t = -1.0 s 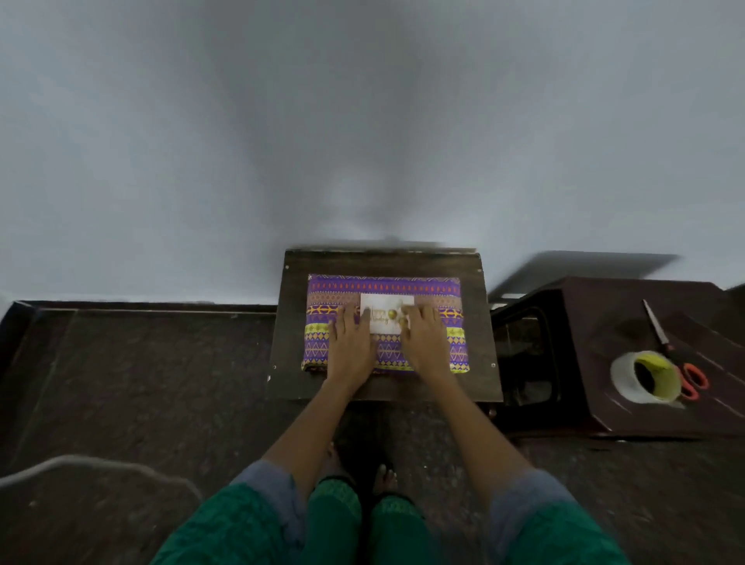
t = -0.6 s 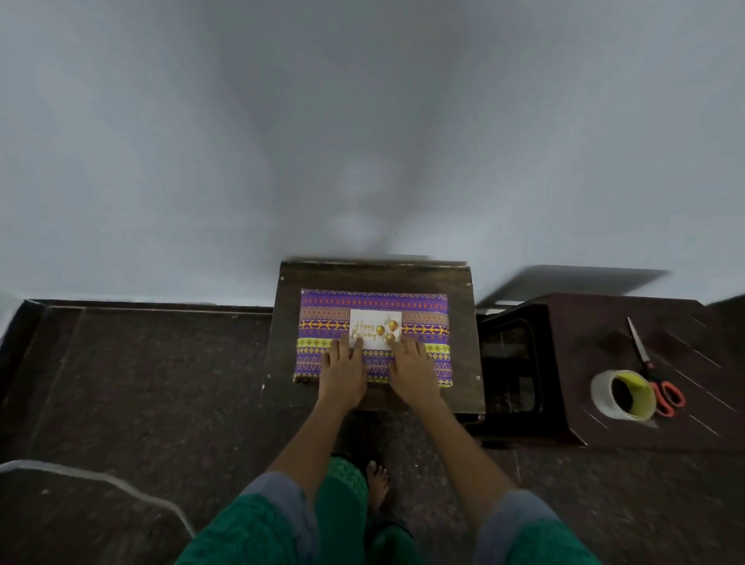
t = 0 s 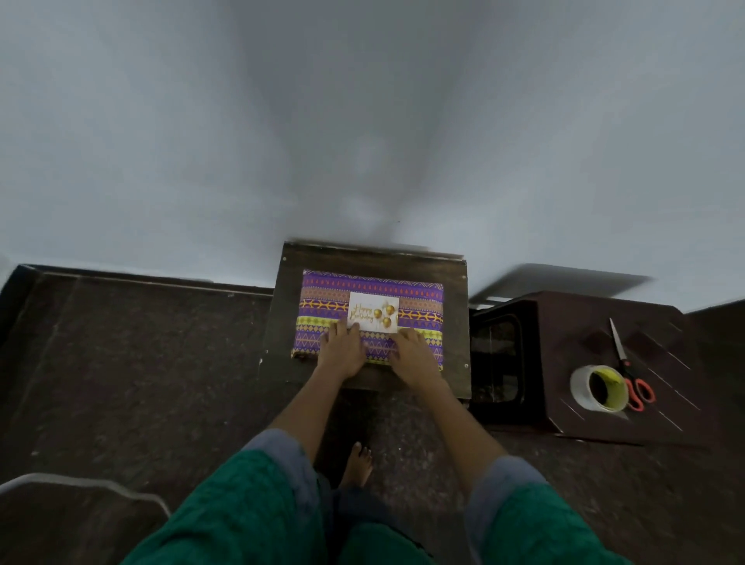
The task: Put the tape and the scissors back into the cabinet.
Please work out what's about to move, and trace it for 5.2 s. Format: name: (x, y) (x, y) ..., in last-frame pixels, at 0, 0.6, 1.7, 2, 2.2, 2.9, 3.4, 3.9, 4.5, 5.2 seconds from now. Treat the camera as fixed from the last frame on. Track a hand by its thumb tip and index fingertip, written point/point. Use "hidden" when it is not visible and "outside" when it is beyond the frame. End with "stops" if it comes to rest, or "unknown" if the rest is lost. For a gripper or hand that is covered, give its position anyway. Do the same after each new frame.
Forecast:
wooden cabinet door: hidden (340, 415) (364, 419) (346, 436) (328, 453) (273, 465) (241, 467) stops
roll of clear tape: (598, 389) (598, 389) (598, 389) (598, 389) (598, 389) (598, 389) (598, 389) (598, 389) (607, 391) (485, 466)
red-handled scissors: (627, 369) (627, 369) (627, 369) (627, 369) (627, 369) (627, 369) (627, 369) (627, 369) (632, 374) (520, 491)
left hand: (364, 341)/(356, 323) (361, 412)/(355, 386) (417, 440)/(395, 414) (407, 487)/(374, 459) (375, 532)/(346, 493) outside/(250, 542) (355, 555)/(328, 530) (576, 451)/(555, 411) (610, 414)/(574, 361) (498, 488)/(460, 447)
right hand: (393, 351)/(392, 332) (439, 394)/(440, 383) (455, 441)/(459, 450) (428, 514)/(443, 529) outside/(385, 546) outside (378, 553)/(376, 517) (649, 452)/(640, 436) (635, 395)/(641, 387) (518, 500)/(514, 474)

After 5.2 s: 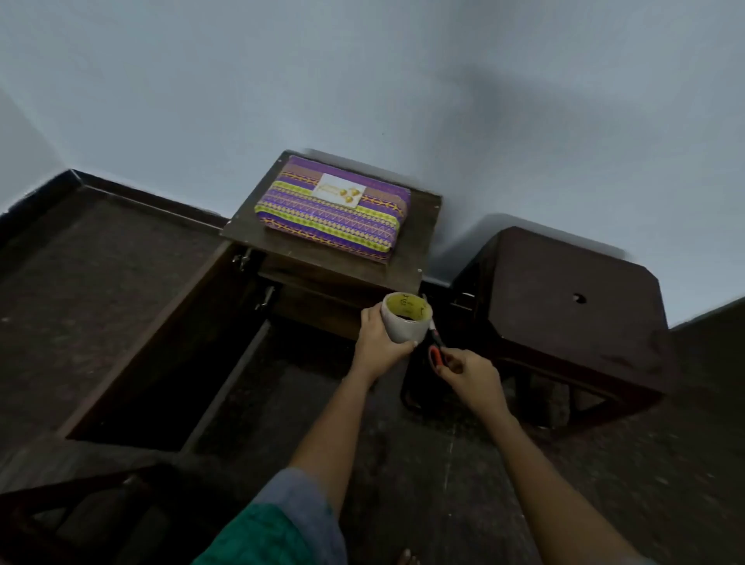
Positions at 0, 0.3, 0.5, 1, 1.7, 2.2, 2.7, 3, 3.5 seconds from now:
wooden cabinet door: (172, 355) (172, 355) (172, 355) (172, 355) (172, 355) (202, 351) (283, 340) (301, 324) (319, 310)
roll of clear tape: (406, 317) (336, 330) (328, 308) (341, 265) (334, 271) (334, 271) (334, 271) (334, 271) hidden
red-handled scissors: (435, 343) (366, 348) (353, 322) hidden hidden (332, 291) hidden hidden hidden
left hand: (416, 342)/(387, 302) (347, 348)/(318, 319) (338, 324)/(312, 300) (344, 278)/(321, 250) (277, 289)/(270, 268) (148, 341)/(151, 335) (271, 350)/(264, 346) (311, 327)/(304, 326) (325, 296)/(331, 300)
right hand: (435, 363)/(438, 346) (369, 358)/(369, 349) (356, 328)/(356, 318) (371, 287)/(374, 282) (318, 302)/(316, 296) (191, 350)/(192, 340) (282, 361)/(279, 367) (335, 341)/(337, 346) (419, 305)/(409, 311)

